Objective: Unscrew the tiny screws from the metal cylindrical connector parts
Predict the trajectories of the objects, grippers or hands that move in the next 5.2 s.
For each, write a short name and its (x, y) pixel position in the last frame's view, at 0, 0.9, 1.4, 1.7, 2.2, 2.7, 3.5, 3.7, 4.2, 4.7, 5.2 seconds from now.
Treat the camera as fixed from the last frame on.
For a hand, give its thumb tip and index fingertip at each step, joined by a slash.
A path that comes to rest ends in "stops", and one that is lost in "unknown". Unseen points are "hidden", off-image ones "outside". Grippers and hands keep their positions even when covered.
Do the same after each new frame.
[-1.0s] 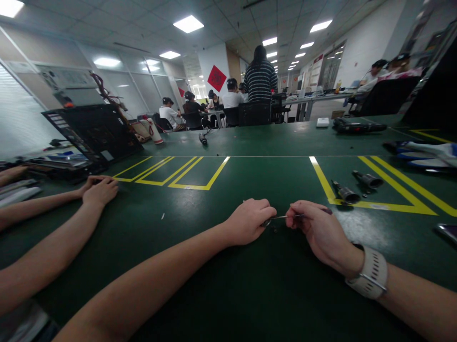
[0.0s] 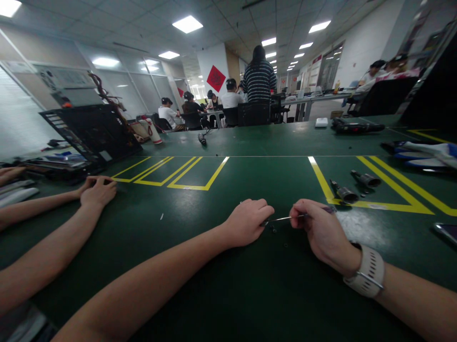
purple-handled screwdriver: (306, 215) (282, 230) (306, 208) (303, 210) (303, 210) (300, 205) (284, 227) (285, 229) (291, 229) (303, 209) (304, 212)
metal cylindrical connector: (264, 222) (248, 199) (246, 197) (256, 197) (258, 199) (257, 197) (256, 202) stops
left hand: (266, 222)/(270, 220) (251, 203)/(252, 195) (253, 202)/(254, 189) (259, 208)/(260, 188) (261, 210)/(262, 189) (260, 208)/(261, 188) (259, 203)/(262, 195) stops
right hand: (294, 203)/(294, 217) (279, 235)/(270, 240) (291, 196)/(293, 218) (286, 199)/(294, 222) (282, 204)/(292, 225) (288, 200)/(283, 208) (273, 226)/(266, 229) (273, 228)/(265, 231) (276, 227)/(272, 232) (291, 195)/(297, 215) (282, 203)/(290, 225)

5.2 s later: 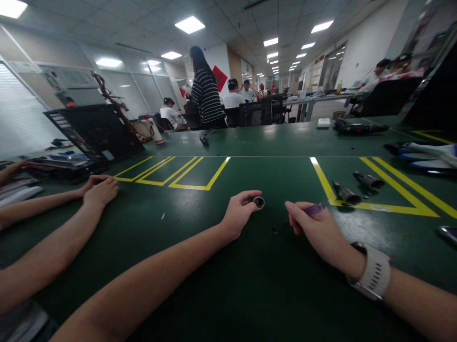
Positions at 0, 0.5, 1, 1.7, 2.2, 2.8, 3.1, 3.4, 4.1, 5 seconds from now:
purple-handled screwdriver: (306, 213) (301, 219) (291, 223) (290, 228) (305, 214) (300, 227) (294, 223) (293, 225) (290, 230) (298, 195)
metal cylindrical connector: (258, 202) (258, 202) (259, 203) (258, 205) (257, 201) (258, 201) (260, 202) (260, 204) (260, 206) (287, 195)
left hand: (260, 206)/(262, 193) (261, 207)/(263, 192) (263, 206)/(265, 194) (262, 203)/(265, 197) (260, 208)/(260, 191) (263, 206)/(259, 195) (262, 207)/(263, 195) (263, 208)/(266, 196) (262, 204)/(267, 198) (277, 215)/(274, 191)
right hand: (284, 204)/(291, 226) (285, 210)/(286, 228) (276, 220)/(273, 226) (276, 226)/(272, 231) (291, 196)/(304, 220) (279, 216)/(292, 240) (280, 219)/(280, 231) (276, 222)/(275, 230) (274, 227)/(272, 233) (288, 202)/(284, 195)

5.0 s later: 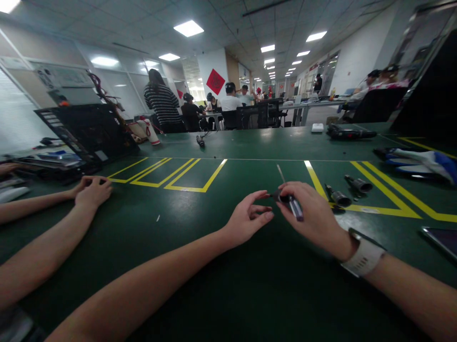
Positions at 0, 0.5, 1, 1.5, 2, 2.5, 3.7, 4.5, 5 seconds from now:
purple-handled screwdriver: (291, 198) (323, 184) (344, 175) (333, 185) (312, 198) (300, 225) (287, 247) (288, 254) (302, 218)
metal cylindrical connector: (281, 198) (302, 193) (318, 189) (329, 186) (326, 187) (321, 189) stops
metal cylindrical connector: (339, 199) (341, 196) (345, 213) (285, 261) (269, 241) (255, 216) (251, 214) (251, 219) (253, 219)
left hand: (272, 217)/(269, 193) (345, 213)/(342, 189) (347, 218)/(341, 214) (291, 271)/(287, 261) (282, 258)/(284, 236) (265, 225)/(262, 206) (256, 221)/(258, 205) (257, 218)/(260, 207) (257, 220)/(261, 208)

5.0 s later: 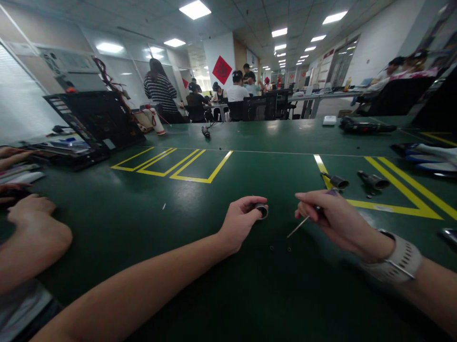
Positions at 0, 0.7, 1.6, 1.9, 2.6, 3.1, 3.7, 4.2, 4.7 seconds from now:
purple-handled screwdriver: (314, 212) (309, 219) (301, 238) (298, 242) (300, 251) (300, 253) (300, 253) (303, 223) (301, 225)
left hand: (264, 212)/(268, 200) (262, 214)/(267, 199) (265, 213)/(266, 196) (265, 211)/(269, 200) (265, 211)/(271, 200) (265, 212)/(270, 201) (264, 211)/(270, 202) (261, 214)/(261, 194) (264, 214)/(259, 200)
right hand: (295, 195)/(317, 221) (282, 208)/(308, 232) (283, 227)/(285, 242) (281, 231)/(280, 244) (282, 240)/(283, 250) (280, 241)/(286, 255) (278, 242)/(284, 255) (290, 200)/(311, 228) (282, 205)/(300, 234)

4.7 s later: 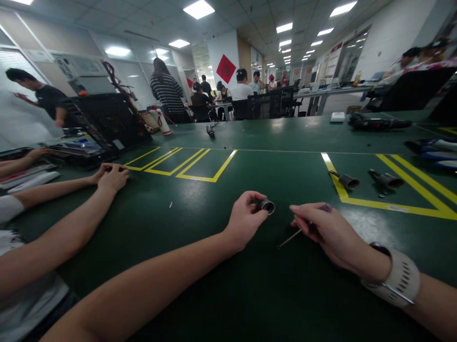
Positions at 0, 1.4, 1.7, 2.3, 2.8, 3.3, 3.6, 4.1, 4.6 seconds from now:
purple-handled screwdriver: (308, 224) (310, 245) (310, 246) (309, 247) (335, 187) (402, 165) (394, 171) (387, 176) (389, 196)
metal cylindrical connector: (266, 206) (269, 211) (268, 211) (268, 211) (273, 202) (329, 183) (342, 181) hidden hidden
metal cylindrical connector: (388, 180) (388, 180) (388, 180) (388, 180) (388, 180) (384, 173) (380, 174) (370, 178) (367, 194)
left hand: (269, 213)/(264, 199) (270, 210)/(273, 201) (269, 209)/(274, 201) (269, 209)/(272, 202) (281, 214)/(281, 196) (341, 189)/(337, 175) (365, 185)/(349, 169) (361, 182)/(367, 178) (353, 180)/(360, 176)
right hand: (289, 204)/(307, 233) (290, 231)/(293, 249) (290, 233)/(294, 250) (289, 232)/(293, 250) (312, 187)/(316, 188) (382, 164)/(391, 161) (380, 171)/(387, 170) (368, 178)/(369, 174) (368, 199)/(369, 193)

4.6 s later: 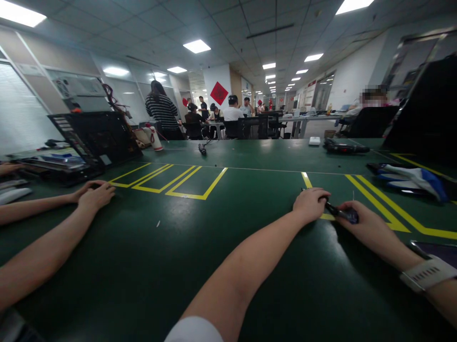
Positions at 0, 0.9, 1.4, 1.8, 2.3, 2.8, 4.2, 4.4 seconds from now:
purple-handled screwdriver: (353, 213) (279, 252) (296, 201) (307, 198) (288, 186) (349, 193) (301, 233) (302, 242)
metal cylindrical connector: hidden (306, 199) (306, 199) (306, 199) (324, 199) (340, 199) (320, 204) (320, 204)
metal cylindrical connector: (337, 211) (266, 247) (261, 255) (259, 250) (252, 231) (250, 229) (250, 228) (252, 231)
left hand: (325, 198)/(331, 195) (284, 192)/(287, 184) (264, 236)/(263, 232) (268, 252)/(270, 249) (252, 225)/(259, 224) (251, 226)/(257, 219) (251, 234)/(253, 217) (253, 236)/(255, 218)
right hand: (337, 216)/(338, 210) (275, 265)/(265, 257) (286, 208)/(284, 202) (300, 203)/(300, 200) (281, 196)/(282, 190) (334, 198)/(335, 194) (290, 226)/(289, 241) (290, 239)/(283, 244)

